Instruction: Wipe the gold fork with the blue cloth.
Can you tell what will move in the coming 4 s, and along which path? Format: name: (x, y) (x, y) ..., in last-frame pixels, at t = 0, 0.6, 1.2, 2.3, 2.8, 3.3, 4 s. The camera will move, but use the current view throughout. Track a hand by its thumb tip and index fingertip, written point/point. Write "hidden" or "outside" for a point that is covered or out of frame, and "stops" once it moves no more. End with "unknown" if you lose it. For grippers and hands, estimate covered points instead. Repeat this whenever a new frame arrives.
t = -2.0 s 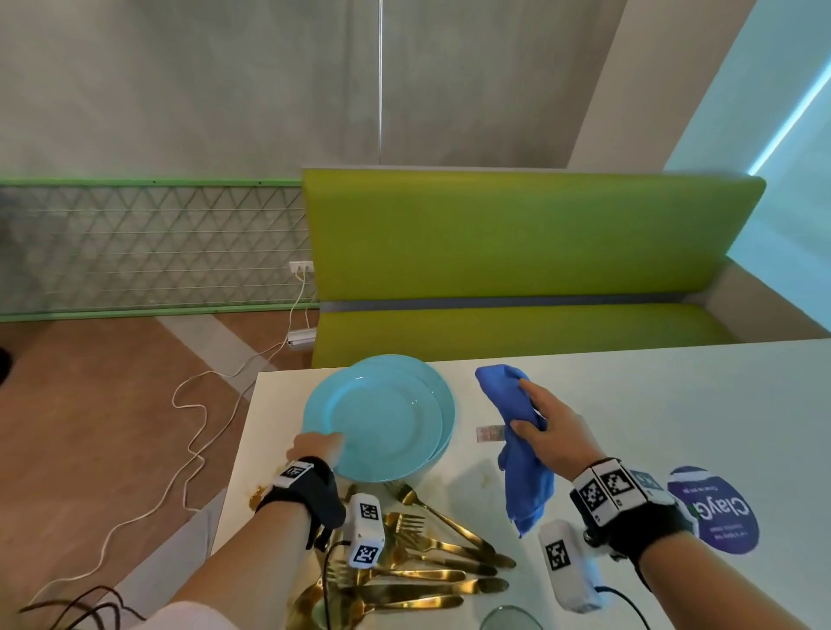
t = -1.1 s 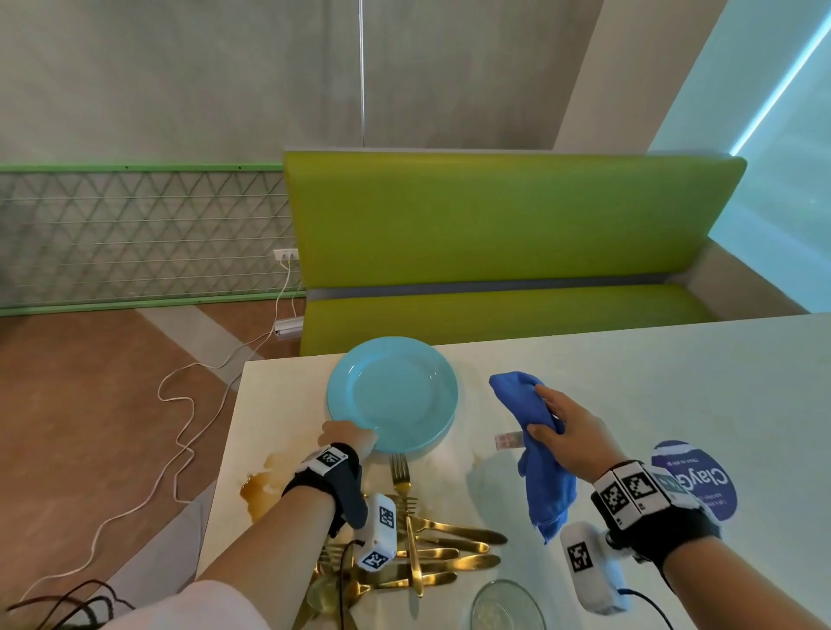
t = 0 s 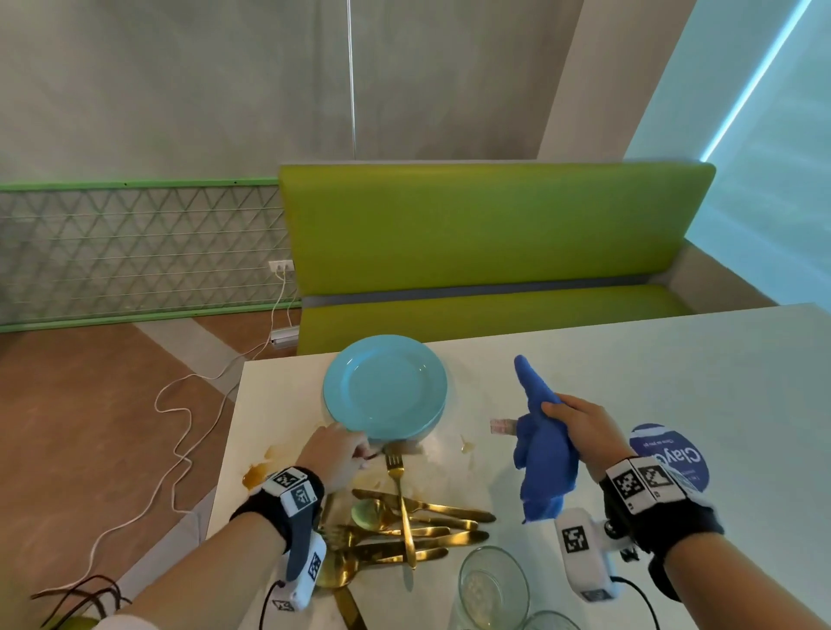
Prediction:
blue cloth: (544, 444) (491, 425) (526, 388) (513, 421) (527, 434) (554, 444) (601, 447)
gold fork: (373, 453) (465, 470) (457, 442) (496, 378) (506, 386) (476, 385) (472, 409)
left hand: (372, 461)/(366, 460) (464, 431)/(482, 433) (470, 436)/(467, 432) (488, 421)/(499, 437) (499, 380)/(503, 385) (480, 372)/(477, 381) (481, 391)/(460, 402)
right hand: (542, 405)/(531, 408) (473, 406)/(473, 403) (520, 362)/(532, 373) (491, 397)/(502, 410) (500, 411)/(515, 422) (529, 426)/(551, 436) (577, 421)/(599, 440)

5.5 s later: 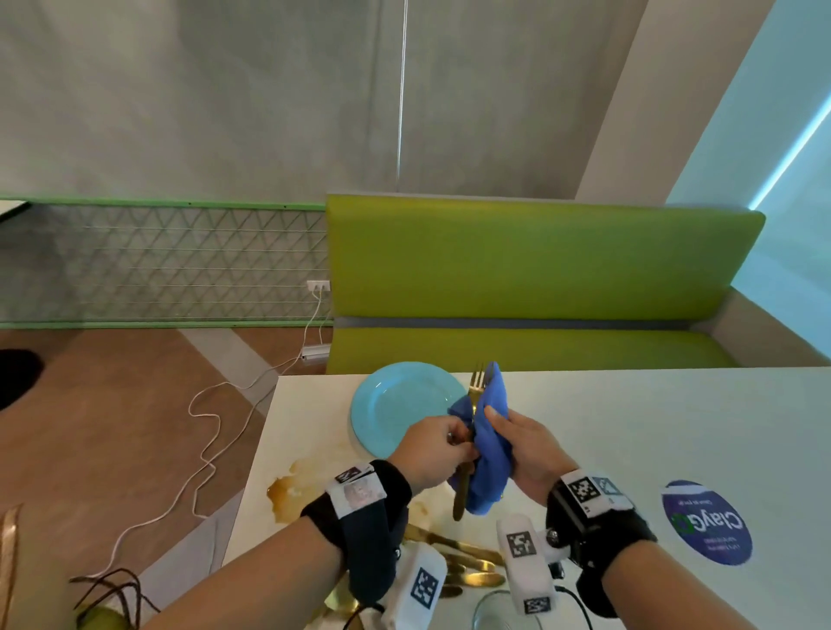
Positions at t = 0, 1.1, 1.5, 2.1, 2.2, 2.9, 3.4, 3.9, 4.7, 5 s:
blue cloth: (487, 442) (526, 412) (498, 422) (540, 393) (561, 379) (527, 408) (504, 404) (532, 424) (618, 471) (635, 483)
gold fork: (469, 442) (457, 433) (479, 441) (525, 415) (531, 408) (486, 364) (509, 370) (535, 383) (523, 401) (528, 425)
left hand: (473, 445)/(468, 452) (469, 429)/(465, 441) (489, 446)/(490, 452) (508, 460)/(507, 472) (497, 451)/(498, 461) (472, 403)/(481, 416) (497, 425)/(503, 434) (499, 411)/(503, 425) (511, 402)/(502, 415) (512, 431)/(496, 442)
right hand: (487, 409)/(466, 414) (547, 356)/(530, 385) (482, 410)/(480, 406) (528, 354)/(532, 366) (557, 336)/(560, 352) (534, 369)/(515, 390) (496, 360)/(488, 381) (517, 379)/(527, 405) (587, 431)/(610, 449) (603, 443)/(626, 462)

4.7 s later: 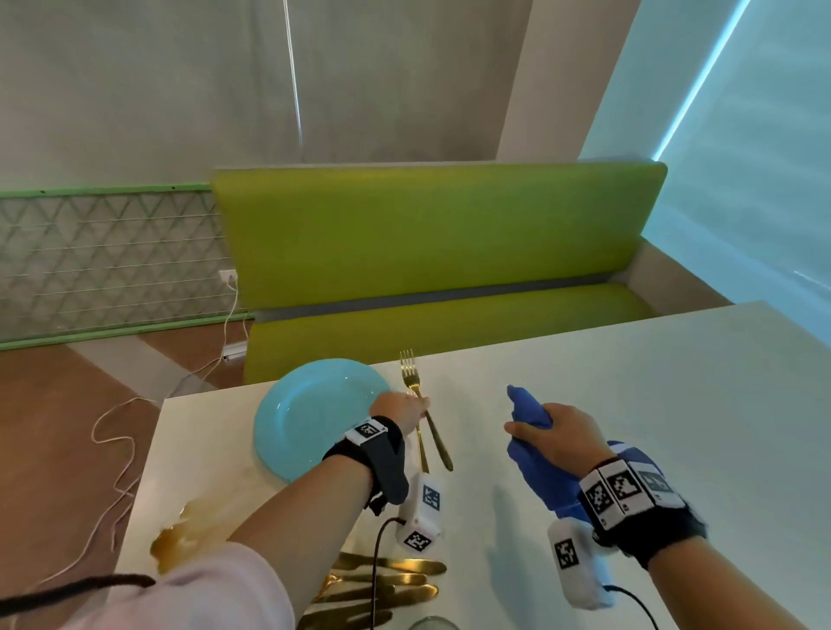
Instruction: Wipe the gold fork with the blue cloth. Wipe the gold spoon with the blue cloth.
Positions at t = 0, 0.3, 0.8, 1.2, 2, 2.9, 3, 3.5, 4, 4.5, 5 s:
blue cloth: (540, 459) (558, 469) (552, 457) (484, 429) (504, 467) (390, 493) (401, 480) (450, 427) (388, 483) (437, 475) (456, 421)
gold fork: (426, 410) (434, 439) (432, 449) stops
gold spoon: hidden hidden hidden (347, 587) (360, 577) (351, 450) (351, 441) (344, 417) (350, 416) (387, 439) (397, 414)
left hand: (430, 396)/(424, 410) (437, 424)/(422, 436) (433, 418)/(415, 439) (308, 504)/(292, 530) (349, 570)/(347, 566) (361, 442)/(363, 439) (358, 430)/(361, 431) (352, 401)/(354, 405) (367, 418)/(367, 429) (340, 418)/(347, 415) (387, 442)/(386, 447)
right hand: (507, 421)/(532, 436) (525, 430)/(548, 447) (519, 414)/(543, 414) (489, 382)/(469, 406) (517, 425)/(498, 445) (379, 454)/(368, 461) (403, 432)/(389, 448) (462, 408)/(452, 398) (359, 451)/(370, 465) (412, 451)/(416, 455) (483, 368)/(461, 391)

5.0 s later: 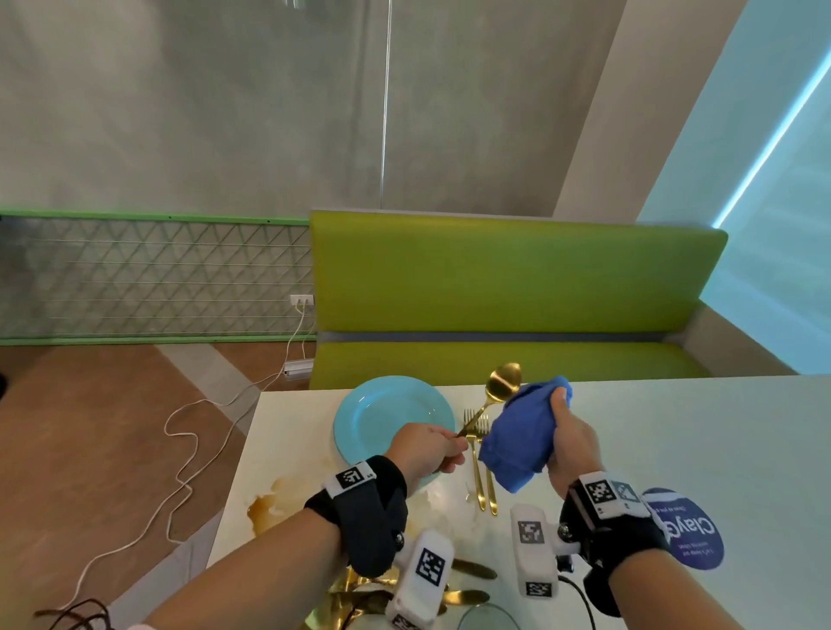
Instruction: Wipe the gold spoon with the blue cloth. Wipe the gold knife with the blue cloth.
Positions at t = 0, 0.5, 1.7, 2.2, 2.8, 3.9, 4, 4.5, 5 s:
blue cloth: (522, 433) (504, 434) (539, 502) (618, 530) (608, 517) (518, 485) (505, 491) (469, 512) (536, 476)
gold spoon: (478, 414) (500, 407) (489, 413) (507, 458) (510, 467) stops
gold fork: hidden hidden hidden hidden hidden (414, 489) (426, 474) (441, 446) (460, 443)
left hand: (464, 439)/(463, 444) (486, 471)/(502, 469) (483, 404)/(486, 412) (501, 452)/(479, 465) (485, 448)/(477, 454) (419, 485)/(414, 482) (429, 469)/(424, 463) (441, 452)/(436, 446) (428, 418)/(415, 411)
right hand: (549, 389)/(527, 407) (496, 399)/(491, 409) (513, 485)/(526, 492) (597, 491)/(609, 516) (585, 475)/(594, 506) (503, 452)/(504, 477) (486, 450)/(489, 482) (431, 493)/(454, 503) (503, 467)/(519, 468)

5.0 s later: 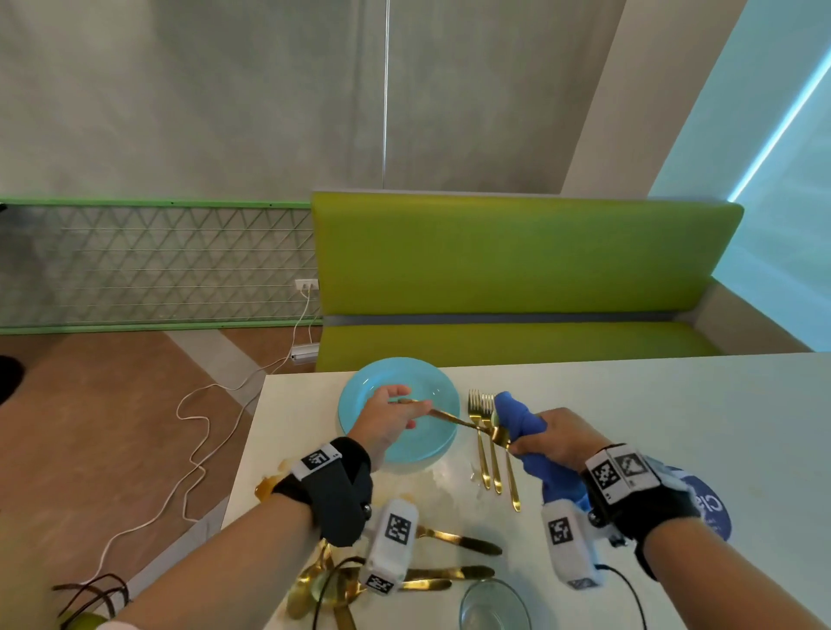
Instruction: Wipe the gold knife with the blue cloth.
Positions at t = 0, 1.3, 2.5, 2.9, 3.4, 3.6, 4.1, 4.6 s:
blue cloth: (540, 455) (491, 416) (509, 409) (518, 428) (565, 416) (595, 425) (641, 469) (577, 459)
gold fork: (461, 422) (489, 390) (480, 429) (492, 459) (488, 474) (475, 453) (498, 453) (507, 468)
left hand: (431, 398)/(418, 392) (485, 447)/(493, 451) (476, 398)/(487, 400) (491, 433)/(504, 437) (497, 454)/(493, 461) (483, 439)/(464, 445) (500, 438)/(483, 442) (455, 449)/(443, 448)
right hand: (507, 446)/(523, 447) (473, 383)/(478, 413) (510, 367)/(492, 385) (501, 387)/(510, 405) (559, 380)/(575, 389) (580, 392)/(592, 407) (629, 436)/(639, 453) (559, 424)/(568, 439)

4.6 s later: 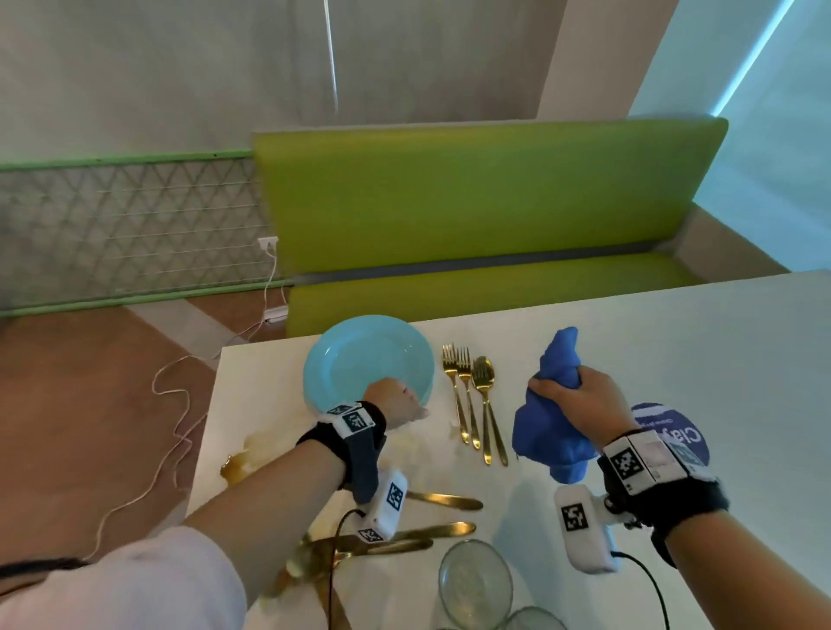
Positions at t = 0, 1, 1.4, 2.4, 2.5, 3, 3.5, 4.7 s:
blue cloth: (552, 412) (476, 451) (440, 442) (432, 444) (444, 437) (503, 414) (492, 380) (470, 434)
gold spoon: hidden (364, 518) (350, 432) (382, 377) (380, 378) (413, 392) (444, 376) (457, 372)
left hand: (425, 410)/(414, 409) (357, 520)/(358, 515) (356, 426)/(345, 427) (386, 372)/(375, 376) (385, 370)/(368, 363) (374, 371)/(368, 372) (418, 414)/(415, 429) (457, 365)/(462, 371)
right hand: (532, 376)/(542, 391) (442, 428)/(465, 424) (406, 414)/(433, 435) (397, 405)/(427, 428) (404, 413)/(424, 422) (465, 418)/(478, 411) (509, 328)/(496, 356) (440, 405)/(459, 427)

